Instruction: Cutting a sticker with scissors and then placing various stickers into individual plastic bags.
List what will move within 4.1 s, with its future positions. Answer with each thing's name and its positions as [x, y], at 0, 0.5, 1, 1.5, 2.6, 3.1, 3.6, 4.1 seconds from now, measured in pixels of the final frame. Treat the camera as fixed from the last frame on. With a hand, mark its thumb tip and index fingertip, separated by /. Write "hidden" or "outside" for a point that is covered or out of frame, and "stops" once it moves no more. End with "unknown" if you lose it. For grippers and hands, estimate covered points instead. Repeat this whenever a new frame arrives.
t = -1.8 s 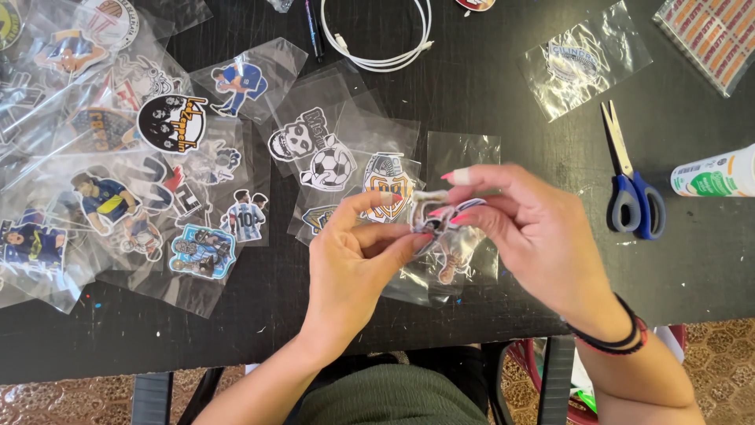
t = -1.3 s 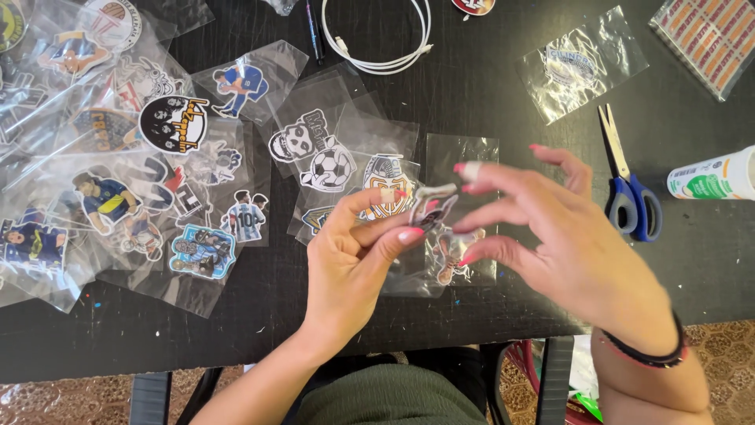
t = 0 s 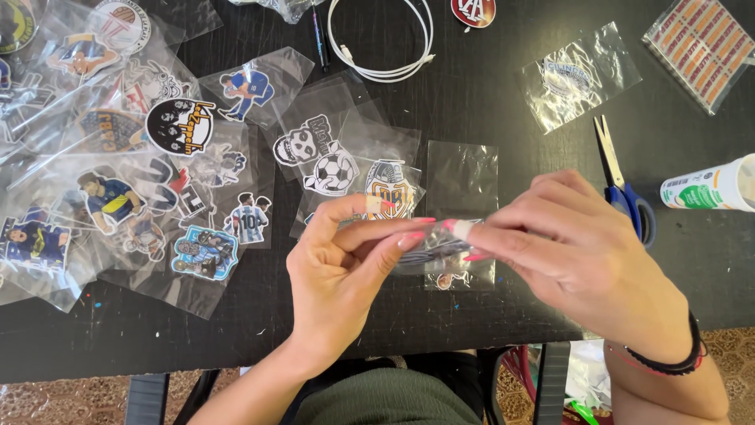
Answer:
clear bag with black-and-white sticker: [442, 246] [458, 246] [471, 229] [482, 190] [486, 216] [476, 241] [480, 270] [463, 239]
left hand: [409, 241]/[384, 209] [428, 277]/[395, 204] [432, 271]/[426, 247] [410, 266]/[382, 265] [399, 254]/[397, 245] [424, 275]/[423, 245] [451, 285]/[453, 270] [461, 297]/[446, 260]
right hand: [486, 231]/[464, 232] [568, 254]/[492, 232] [580, 209]/[560, 205] [584, 177]/[592, 148] [561, 194]/[552, 192] [551, 244]/[530, 228] [523, 255]/[527, 177] [473, 169]/[483, 96]

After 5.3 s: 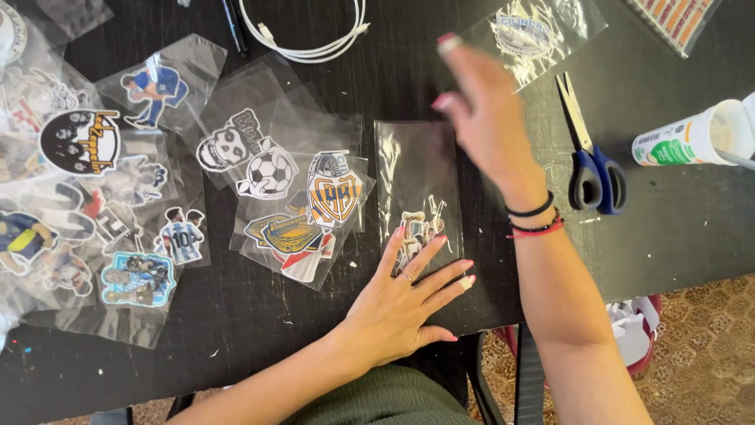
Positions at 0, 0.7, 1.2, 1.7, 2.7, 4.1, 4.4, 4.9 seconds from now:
clear bag with blue-lettered stadium sticker: [537, 32] [463, 107] [419, 212] [420, 209] [415, 207] [422, 206] stops
left hand: [456, 341]/[473, 278] [451, 298]/[437, 242] [436, 279]/[424, 232] [437, 275]/[421, 227] [396, 252]/[395, 216] [450, 286]/[437, 233] [447, 286]/[434, 235] [403, 274]/[398, 234]
right hand: [439, 97]/[443, 43] [484, 162]/[473, 129] [452, 263]/[427, 245] [427, 148]/[412, 123] [487, 110]/[462, 167] [313, 47]/[300, 37] outside [167, 15]/outside

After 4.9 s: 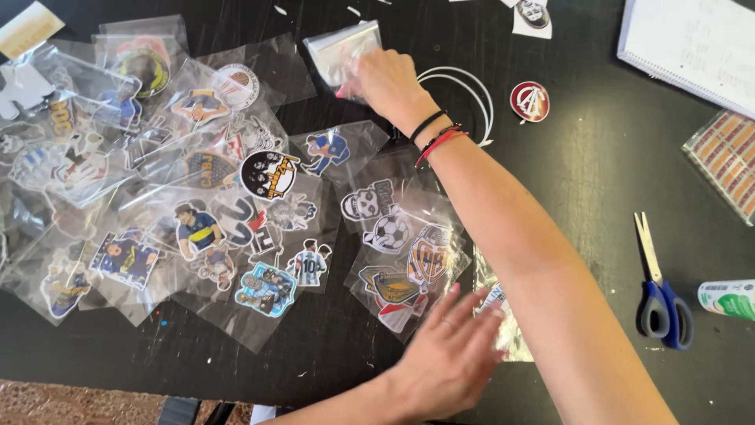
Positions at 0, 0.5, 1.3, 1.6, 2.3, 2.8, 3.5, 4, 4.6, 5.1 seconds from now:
round red sticker: [530, 102] [530, 102] [530, 102] [528, 100] [525, 97] [539, 244] [566, 242] [572, 240] [597, 301] [649, 231]
clear plastic bag: hidden hidden [393, 20] [499, 81] [441, 147] [444, 111] [496, 180] [492, 172] [529, 316] [494, 242]
pack of clear plastic bags: [344, 54] [347, 47] [334, 30] stops
left hand: [500, 352]/[500, 316] [326, 129]/[312, 93] [326, 52]/[330, 16] [424, 87]/outside [424, 100]/[426, 83] [372, 66]/[363, 45] [427, 168]/[422, 121] [429, 151]/[420, 104] [522, 260]/[532, 259] [512, 224]/[507, 213]
right hand: [337, 99]/[369, 78] [360, 72]/[354, 49] [423, 22]/outside [515, 63]/[537, 17] [510, 109]/[545, 48] [537, 204]/[526, 142] [554, 198]/[598, 167] [573, 194]/[616, 175] [544, 268]/[558, 231] [686, 175]/[675, 158]

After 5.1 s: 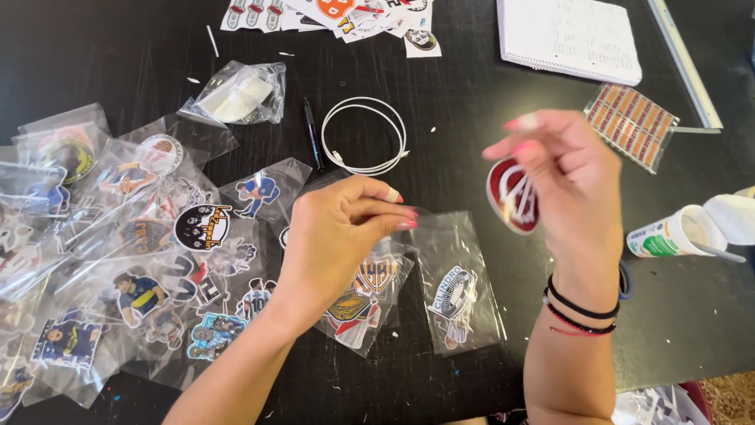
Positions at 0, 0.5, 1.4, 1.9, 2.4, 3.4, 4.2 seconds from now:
round red sticker: [516, 195] [480, 189] [453, 187] [422, 201] [384, 247] [403, 221] [463, 313]
clear plastic bag: [395, 236] [409, 189] [400, 202] [391, 225] [388, 225] [452, 168] [479, 275]
left hand: [406, 216]/[400, 208] [386, 185]/[405, 178] [396, 211]/[395, 182] [422, 224]/[410, 183] [405, 195]/[388, 168] [388, 250]/[363, 247] [469, 310]/[452, 298]
right hand: [520, 142]/[513, 130] [489, 167]/[500, 121] [465, 183]/[502, 146] [429, 202]/[464, 149] [409, 271]/[398, 148] [499, 151]/[566, 87] [518, 223]/[527, 166]

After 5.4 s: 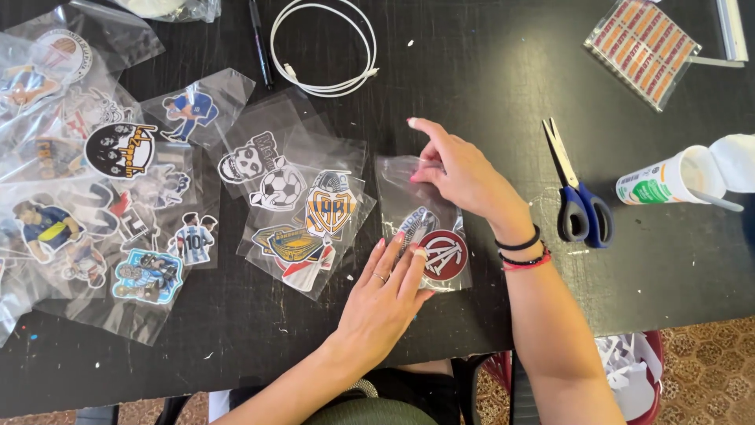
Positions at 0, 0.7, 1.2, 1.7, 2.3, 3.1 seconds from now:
clear bag with blue-lettered stadium sticker: [418, 222] [429, 207] [462, 207] [447, 223] [448, 247] [438, 203]
round red sticker: [441, 255] [422, 244] [405, 245] [391, 247] [409, 295] [407, 261]
clear plastic bag: [427, 224] [439, 206] [462, 208] [446, 229] [450, 250] [445, 195]
left hand: [433, 286]/[422, 252] [419, 237]/[426, 218] [421, 219]/[426, 200] [411, 246]/[409, 226] [457, 259]/[460, 251] [449, 203]/[453, 207]
right hand: [418, 173]/[409, 126] [477, 161]/[473, 153] [493, 224]/[520, 181] [506, 213]/[503, 207] [534, 192]/[529, 172] [571, 230]/[596, 224]

